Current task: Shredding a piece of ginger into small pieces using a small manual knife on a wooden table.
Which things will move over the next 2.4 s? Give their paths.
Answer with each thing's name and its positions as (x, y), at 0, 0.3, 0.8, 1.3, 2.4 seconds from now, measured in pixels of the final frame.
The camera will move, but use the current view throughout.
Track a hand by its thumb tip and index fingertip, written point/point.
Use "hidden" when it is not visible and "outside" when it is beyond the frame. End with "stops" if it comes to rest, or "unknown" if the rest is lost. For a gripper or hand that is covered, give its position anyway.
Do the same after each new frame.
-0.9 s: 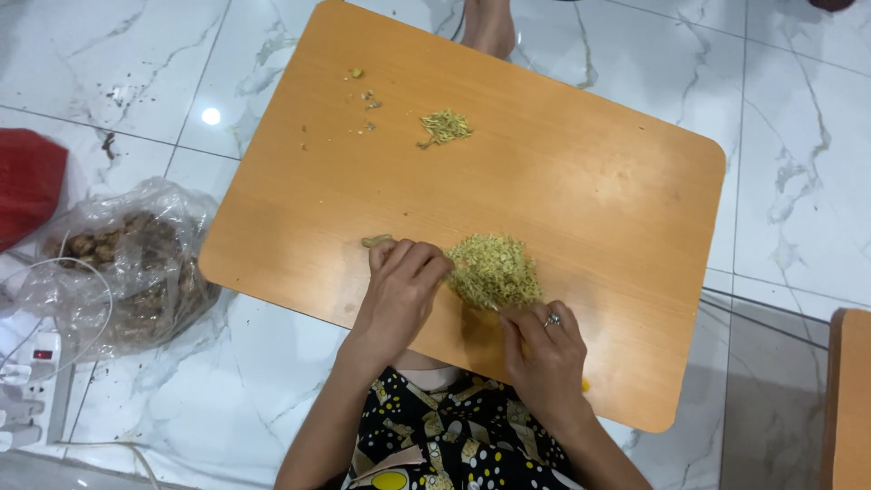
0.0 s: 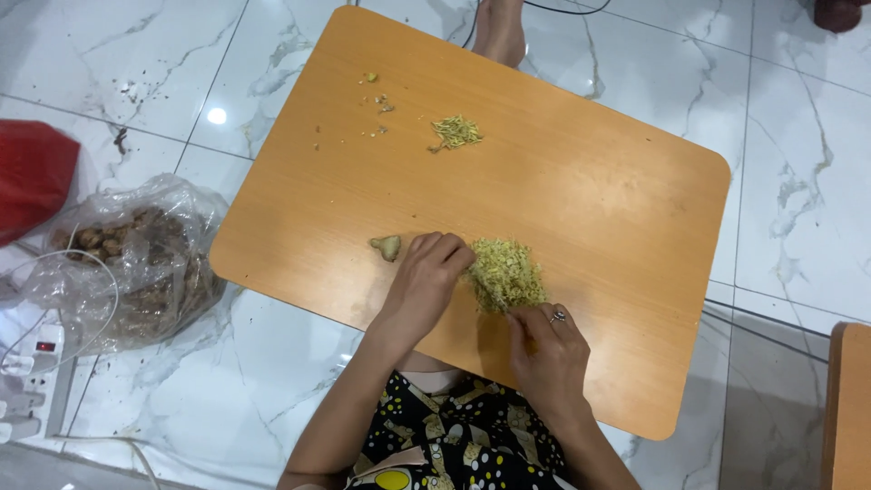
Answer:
small knife with yellow handle: (525, 325) (559, 322) (562, 291) (571, 284) (563, 294)
left hand: (457, 265)/(472, 260) (475, 271)/(486, 262) (474, 285)/(481, 288) (475, 282)/(482, 286) (465, 299)/(477, 301)
right hand: (515, 318)/(512, 314) (547, 310)/(541, 308) (547, 285)/(542, 289) (557, 278)/(547, 286) (554, 295)/(539, 301)

